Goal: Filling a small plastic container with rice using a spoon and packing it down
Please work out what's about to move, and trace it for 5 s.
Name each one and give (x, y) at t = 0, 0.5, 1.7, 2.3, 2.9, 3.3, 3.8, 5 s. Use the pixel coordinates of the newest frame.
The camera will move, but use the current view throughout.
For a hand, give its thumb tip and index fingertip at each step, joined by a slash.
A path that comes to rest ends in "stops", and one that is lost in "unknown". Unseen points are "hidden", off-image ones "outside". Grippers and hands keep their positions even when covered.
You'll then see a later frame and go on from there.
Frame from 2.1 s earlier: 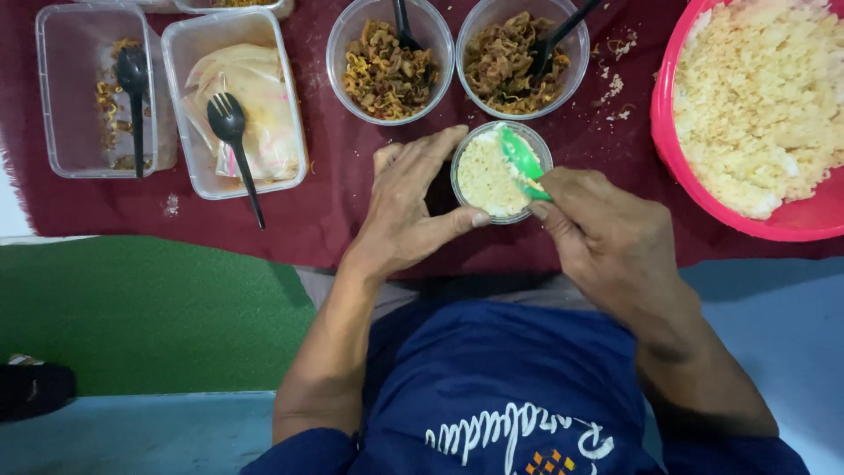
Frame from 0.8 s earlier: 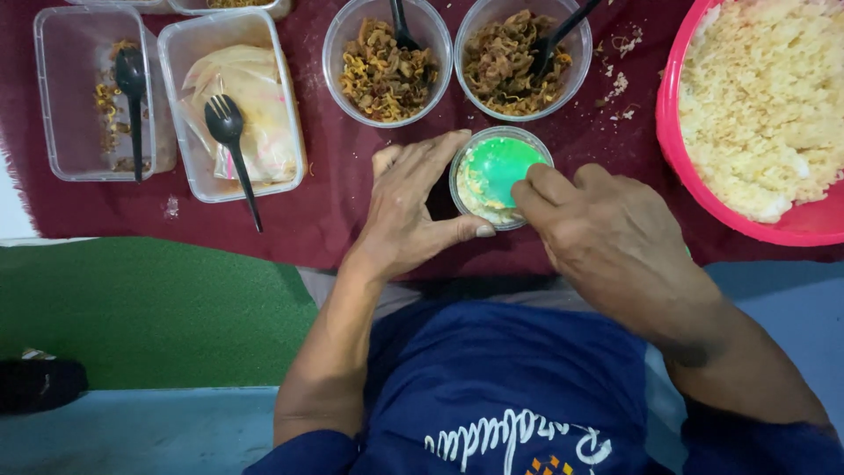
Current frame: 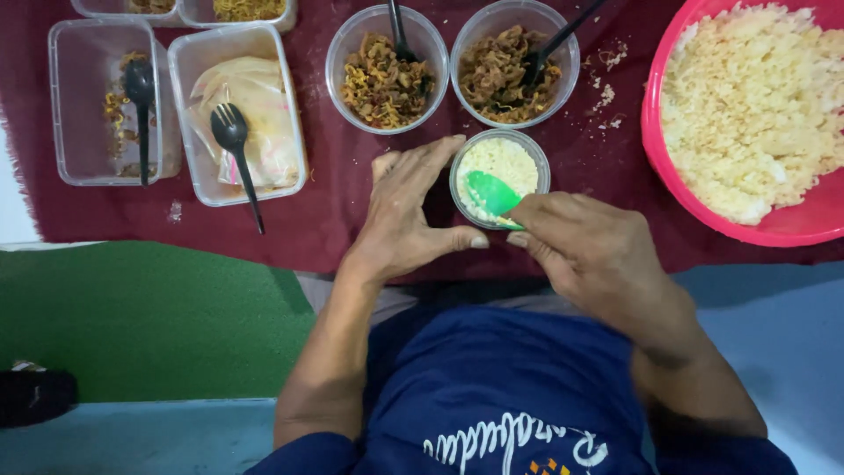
green plastic spoon: (496, 197) (512, 171) (491, 193) (495, 178) (499, 177) (510, 172) (519, 180) (500, 191)
left hand: (487, 247)/(461, 141) (489, 238)/(460, 139) (489, 247)/(460, 140) (490, 244)/(462, 142) (487, 235)/(463, 144) (477, 218)/(458, 143) (490, 243)/(476, 153) (491, 250)/(460, 139)
right hand: (514, 235)/(510, 213) (531, 208)/(523, 200) (503, 232)/(501, 214) (521, 219)/(518, 215) (519, 215)/(512, 209) (519, 215)/(517, 192) (536, 218)/(534, 205) (512, 237)/(509, 211)

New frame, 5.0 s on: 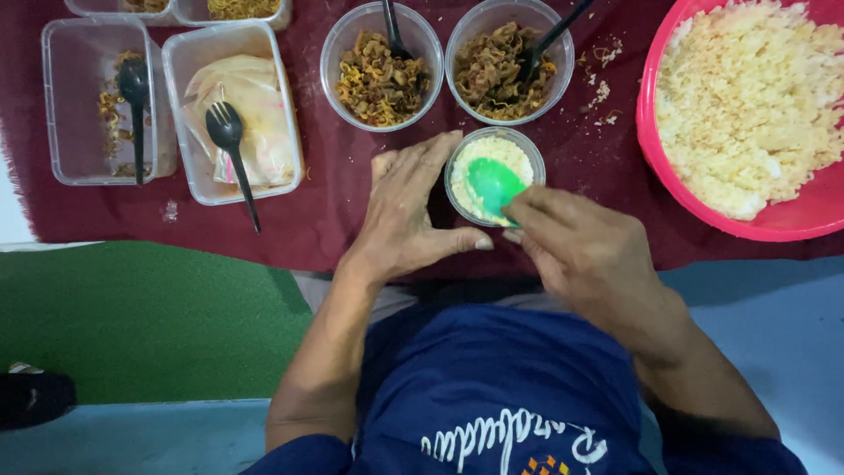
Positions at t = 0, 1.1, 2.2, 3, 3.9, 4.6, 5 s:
green plastic spoon: (497, 187) (501, 168) (510, 163) (503, 163) (500, 167) (497, 176) (505, 174)
left hand: (488, 247)/(457, 136) (482, 218)/(463, 140) (487, 234)/(460, 130) (487, 220)/(467, 137) (489, 235)/(463, 136) (483, 219)/(461, 137) (488, 232)/(460, 135)
right hand: (509, 233)/(506, 207) (537, 208)/(519, 197) (525, 199)/(519, 197) (525, 201)/(517, 192) (518, 209)/(518, 207) (515, 215)/(508, 195) (531, 219)/(516, 195)

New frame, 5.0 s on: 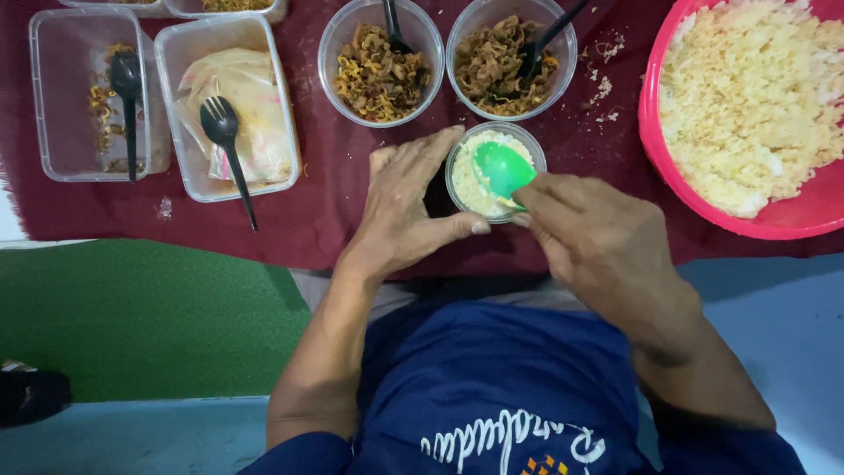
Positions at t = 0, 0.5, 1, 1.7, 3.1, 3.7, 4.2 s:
green plastic spoon: (506, 172) (500, 161) (496, 165) (503, 157) (503, 158) (504, 159) (520, 155)
left hand: (488, 230)/(461, 132) (487, 221)/(463, 131) stops
right hand: (532, 217)/(517, 193) (522, 198)/(524, 200) (516, 206)/(507, 189) (519, 193)/(521, 195) (531, 194)/(527, 197) (520, 197)/(513, 183) (534, 203)/(527, 180)

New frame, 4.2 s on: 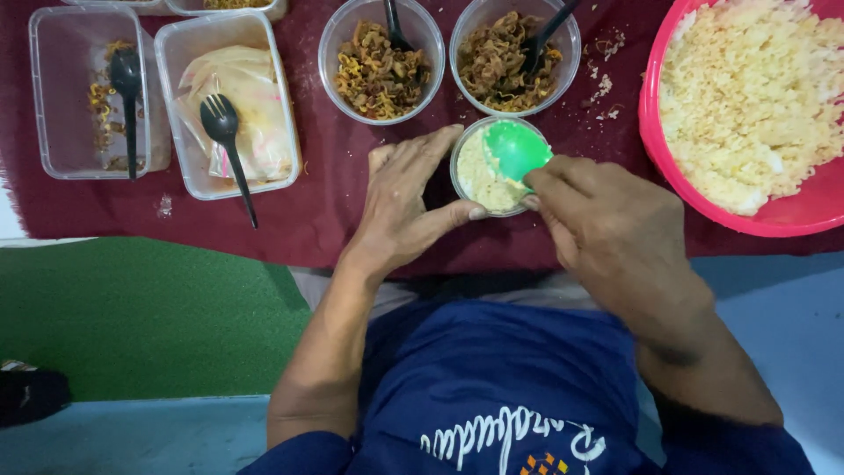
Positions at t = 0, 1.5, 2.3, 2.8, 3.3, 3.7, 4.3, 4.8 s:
green plastic spoon: (520, 152) (503, 156) (511, 159) (503, 162) (497, 175) (513, 149) (505, 152) (517, 162)
left hand: (484, 213)/(458, 130) (486, 211)/(464, 129) (487, 212)/(464, 128) (486, 212)/(466, 132) (476, 194)/(460, 128) (481, 199)/(463, 128) (480, 198)/(464, 131) (485, 210)/(462, 129)
right hand: (534, 200)/(527, 177) (532, 203)/(524, 195) (525, 194)/(529, 201) (540, 205)/(529, 202) (512, 218)/(510, 199) (530, 187)/(526, 184) (526, 199)/(516, 184) (529, 209)/(524, 186)

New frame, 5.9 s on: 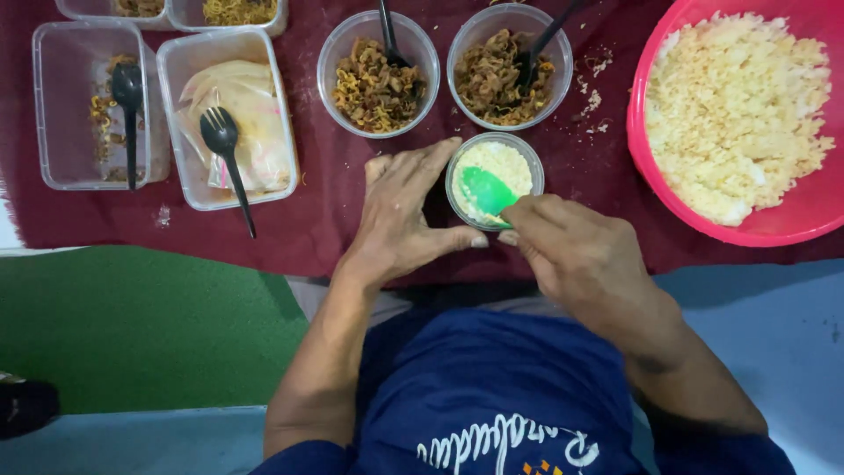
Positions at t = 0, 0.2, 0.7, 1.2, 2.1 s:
green plastic spoon: (489, 193) (506, 176) (495, 190) (516, 170) (501, 179)
left hand: (488, 245)/(458, 141) (487, 241)/(457, 139) (502, 250)/(457, 131) (507, 257)/(463, 134) (505, 260)/(468, 140)
right hand: (507, 232)/(502, 221) (519, 216)/(515, 193) (503, 229)/(500, 213) (526, 210)/(521, 187) (511, 220)/(508, 200)

